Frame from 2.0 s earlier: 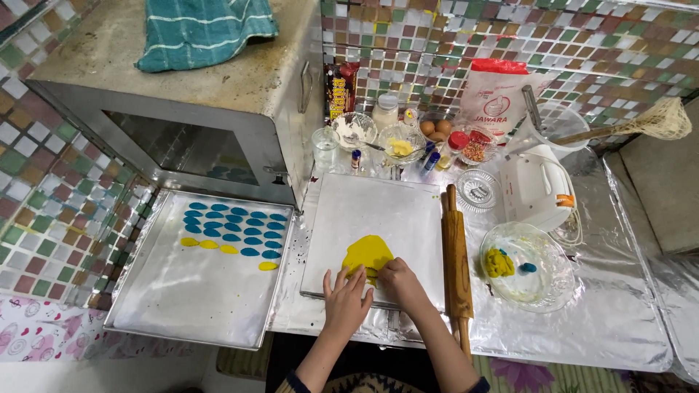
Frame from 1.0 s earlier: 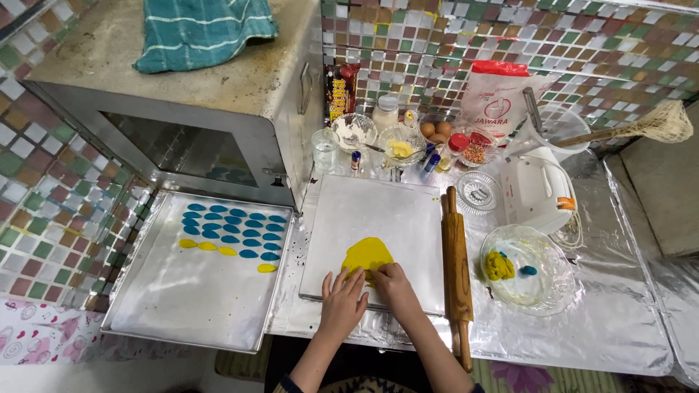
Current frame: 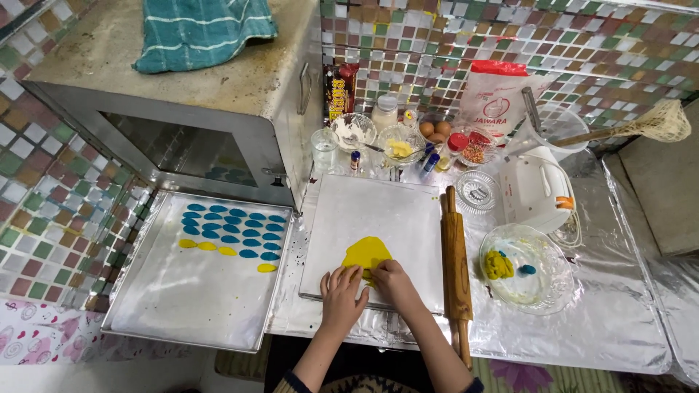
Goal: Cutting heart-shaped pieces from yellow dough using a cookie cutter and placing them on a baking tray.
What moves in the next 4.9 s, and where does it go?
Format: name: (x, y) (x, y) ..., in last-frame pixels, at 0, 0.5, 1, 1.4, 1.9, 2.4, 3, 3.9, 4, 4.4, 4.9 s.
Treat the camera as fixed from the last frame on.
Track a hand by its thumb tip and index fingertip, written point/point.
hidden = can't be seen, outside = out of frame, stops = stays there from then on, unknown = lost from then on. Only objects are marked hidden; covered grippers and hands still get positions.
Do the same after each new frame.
left hand: (368, 288)/(362, 269) (369, 292)/(363, 269) (368, 296)/(363, 268) (373, 301)/(363, 268) stops

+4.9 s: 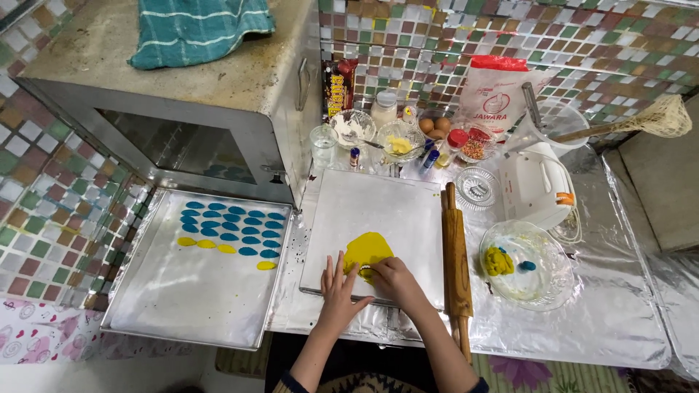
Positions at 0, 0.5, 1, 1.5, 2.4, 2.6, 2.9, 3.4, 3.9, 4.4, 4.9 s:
small metal cookie cutter: (368, 272) (367, 272) (373, 270) (374, 272) (404, 259) (415, 262) stops
yellow teardrop dough piece: (368, 272) (368, 272) (373, 270) (373, 273) (370, 273) (370, 272) (372, 272) (374, 274) (355, 272) (248, 260) (246, 258)
left hand: (374, 297)/(359, 262) (371, 295)/(357, 264) (372, 291)/(358, 263) (366, 268)/(366, 264) (362, 275)/(361, 271) (360, 273)/(362, 270) (360, 274)/(363, 271) (363, 275)/(366, 272) (347, 274)/(347, 269) (244, 264)/(244, 262) (236, 268)/(239, 261)
right hand: (371, 275)/(371, 264) (367, 273)/(369, 270) (374, 274)/(377, 263) (375, 279)/(373, 265) (402, 265)/(405, 252) (413, 266)/(416, 254) (389, 277)/(390, 261) (381, 281)/(380, 269) (379, 281)/(378, 267) (383, 278)/(381, 266) (386, 277)/(383, 266)

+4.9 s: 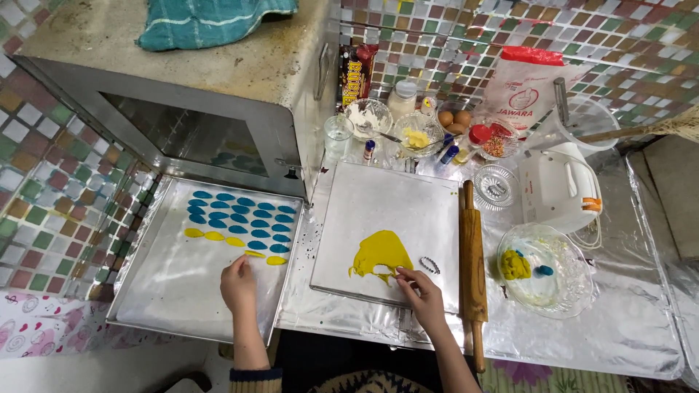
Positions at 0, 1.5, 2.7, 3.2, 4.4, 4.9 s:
small metal cookie cutter: (429, 265) (429, 265) (426, 263) (426, 264) (362, 266) (361, 266)
left hand: (244, 264)/(247, 257) (251, 266)/(251, 253) (365, 276)/(363, 261) (362, 273)/(363, 263) (350, 268)/(354, 260) (349, 267)/(355, 257)
right hand: (400, 281)/(397, 269) (404, 284)/(400, 273) (432, 273)/(432, 265) (431, 272)/(431, 269) (368, 273)/(368, 271) (379, 269)/(376, 264)

